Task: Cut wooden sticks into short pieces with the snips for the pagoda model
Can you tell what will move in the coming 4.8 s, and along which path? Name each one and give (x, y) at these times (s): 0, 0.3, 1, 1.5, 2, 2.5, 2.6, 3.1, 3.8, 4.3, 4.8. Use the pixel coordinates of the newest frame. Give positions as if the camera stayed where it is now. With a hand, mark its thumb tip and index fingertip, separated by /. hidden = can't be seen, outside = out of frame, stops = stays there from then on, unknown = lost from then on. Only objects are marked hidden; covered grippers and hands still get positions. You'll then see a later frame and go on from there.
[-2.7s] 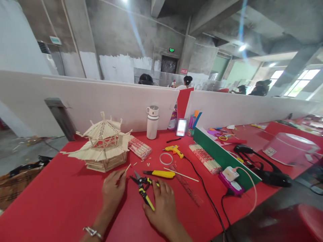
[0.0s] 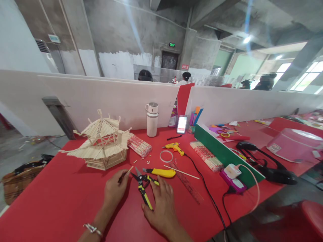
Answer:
yellow and black snips: (142, 182) (142, 182) (151, 189) (154, 185) (151, 189) (147, 190) (147, 190) (147, 191) (146, 193) stops
thin wooden stick: (129, 171) (129, 171) (129, 170) (131, 170) (134, 171) (135, 172) (136, 172) (138, 173) stops
left hand: (128, 173)/(129, 173) (128, 173)/(129, 171) (128, 174)/(130, 172) (129, 174)/(132, 172) (132, 174)/(135, 174) (133, 174)/(135, 179) (134, 174)/(136, 179) (133, 176)/(136, 179) (132, 177)/(136, 180) (132, 178)/(135, 182) (133, 178)/(136, 180)
right hand: (145, 205)/(151, 182) (145, 204)/(151, 182) (155, 207)/(161, 180) (168, 191)/(150, 193) (152, 212)/(149, 205) (149, 216)/(146, 202) (150, 217)/(146, 202) (152, 217)/(146, 203) (149, 221)/(145, 206) (148, 222)/(146, 208) (147, 225)/(145, 208)

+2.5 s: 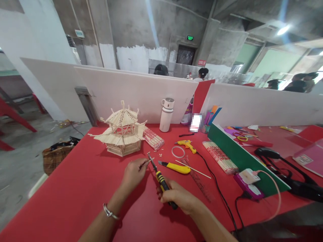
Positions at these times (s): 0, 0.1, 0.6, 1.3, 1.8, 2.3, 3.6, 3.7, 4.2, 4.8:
right hand: (163, 201)/(159, 189) (163, 201)/(159, 189) (165, 202)/(159, 190) (162, 205)/(158, 192) (161, 206)/(159, 194) (160, 208)/(158, 194) stops

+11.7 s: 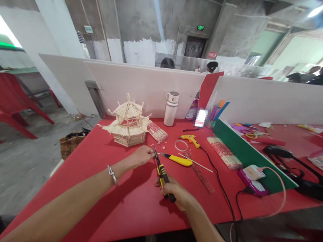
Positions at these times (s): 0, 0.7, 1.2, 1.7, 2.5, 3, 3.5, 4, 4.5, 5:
yellow and black snips: (161, 171) (162, 171) (161, 172) (161, 171) (163, 163) stops
thin wooden stick: (156, 154) (156, 154) (156, 154) (156, 153) (156, 145) (157, 144) (156, 144) (155, 145) (154, 145) (153, 149)
left hand: (155, 156)/(149, 159) (155, 156)/(151, 161) (154, 155)/(152, 161) (153, 154)/(152, 159) (154, 149)/(150, 151) (155, 148)/(153, 151) (153, 149)/(152, 151) (154, 147)/(153, 152) (155, 147)/(154, 152) (156, 150)/(155, 155)
right hand: (164, 192)/(159, 183) (163, 194)/(158, 183) (162, 193)/(159, 184) (160, 190)/(159, 179) (159, 175)/(164, 174) (162, 177)/(162, 171) (160, 177)/(161, 171) (162, 177)/(160, 170) stops

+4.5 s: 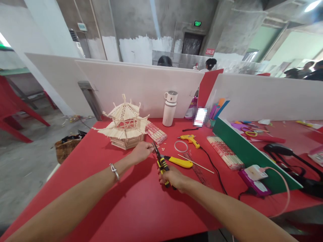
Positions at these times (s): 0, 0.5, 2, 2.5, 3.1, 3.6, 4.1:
yellow and black snips: (162, 163) (163, 164) (162, 166) (163, 174) (161, 182) stops
thin wooden stick: (153, 148) (152, 152) (149, 145) (142, 146) (144, 150) (145, 155) (138, 157)
short cut wooden piece: hidden hidden (167, 140) (167, 140) (167, 137) (150, 147) (138, 148)
left hand: (154, 149)/(153, 155) (155, 153)/(154, 158) (150, 147)/(148, 149) (143, 148)/(144, 148) (143, 151)/(146, 151) (144, 154)/(145, 153) (126, 153)/(128, 154)
right hand: (164, 181)/(161, 174) (163, 183)/(159, 174) (161, 183)/(159, 176) (168, 186)/(170, 171) (168, 138)/(169, 138) (152, 148)/(152, 150) (141, 147)/(143, 149)

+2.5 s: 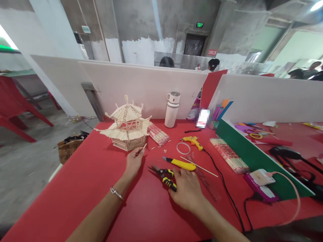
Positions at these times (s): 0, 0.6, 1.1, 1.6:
yellow and black snips: (165, 176) (163, 185) stops
thin wooden stick: (144, 147) (146, 152) (146, 157) (139, 159)
short cut wooden piece: (169, 141) (169, 139) (152, 149) (140, 149)
left hand: (145, 150)/(146, 149) (145, 153)/(147, 152) (146, 156)/(147, 154) (128, 155)/(130, 155)
right hand: (170, 189)/(172, 173) (170, 140)/(171, 140) (154, 150)/(154, 151) (143, 149)/(144, 150)

